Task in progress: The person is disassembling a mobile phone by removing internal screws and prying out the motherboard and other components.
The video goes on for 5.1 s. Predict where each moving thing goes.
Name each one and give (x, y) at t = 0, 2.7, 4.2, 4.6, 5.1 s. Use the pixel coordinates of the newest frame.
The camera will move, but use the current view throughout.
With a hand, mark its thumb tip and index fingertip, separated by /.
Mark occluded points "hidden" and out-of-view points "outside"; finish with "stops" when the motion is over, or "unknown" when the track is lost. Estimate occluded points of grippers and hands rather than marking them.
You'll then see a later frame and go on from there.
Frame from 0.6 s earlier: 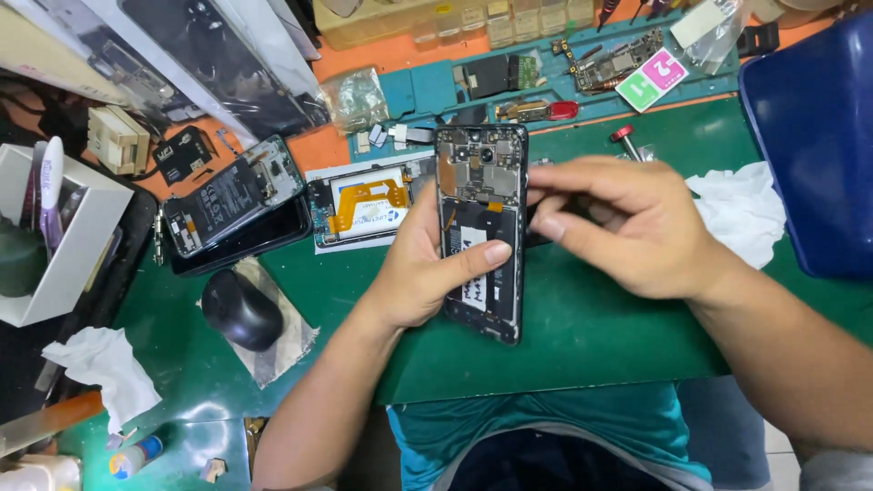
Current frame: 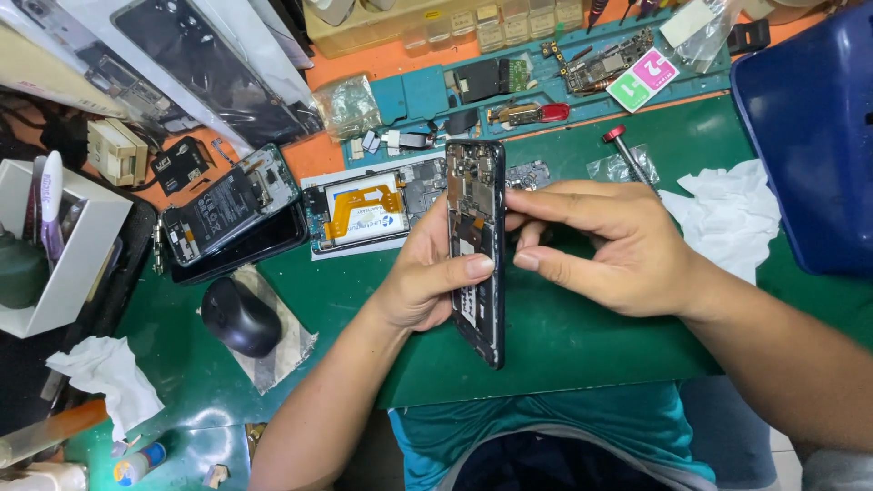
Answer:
opened black smartphone with white battery label: (476, 250) hidden (351, 193) (352, 200) (337, 190)
small red-handled metal tool: (542, 113) hidden (526, 121) (523, 100) (532, 123)
right hand: (525, 248)/(515, 193) outside (547, 113)/(543, 110) (545, 90)/(538, 91) (691, 137)/(698, 103)

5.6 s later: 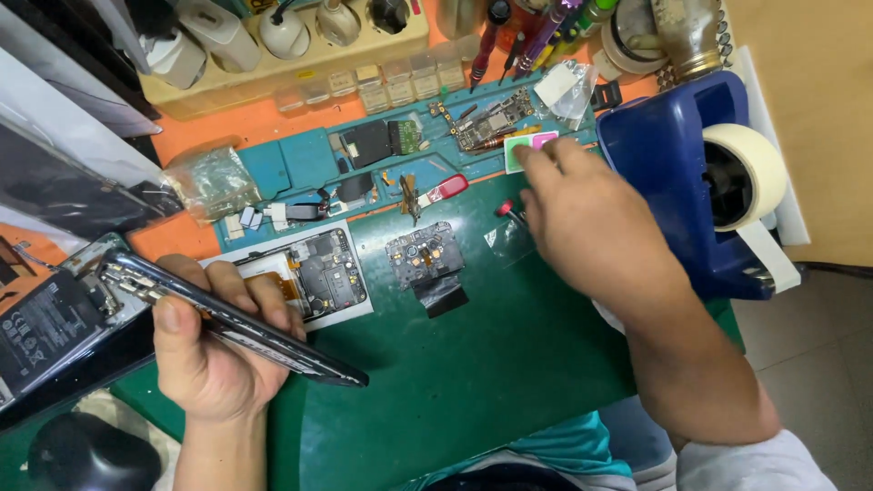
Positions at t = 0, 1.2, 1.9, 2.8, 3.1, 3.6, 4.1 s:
opened black smartphone with white battery label: (235, 318) (216, 322) (216, 319) (186, 327) (145, 338) (113, 363) (141, 354)
small red-handled metal tool: (441, 191) (418, 196) (428, 178) (447, 170) (436, 162) stops
green and pink wipe packet: (531, 149) (523, 111) stops
left hand: (176, 303)/(207, 295) (162, 303)/(203, 311) (168, 300)/(194, 276) (116, 311)/(174, 315) (49, 334)/(105, 308) (10, 359)/(82, 329) (51, 348)/(112, 321)
right hand: (522, 202)/(516, 154) (413, 195)/(411, 181) (432, 192)/(425, 170) (432, 173)/(446, 172) (428, 169)/(433, 146) (487, 304)/(499, 296) (661, 259)/(664, 243)

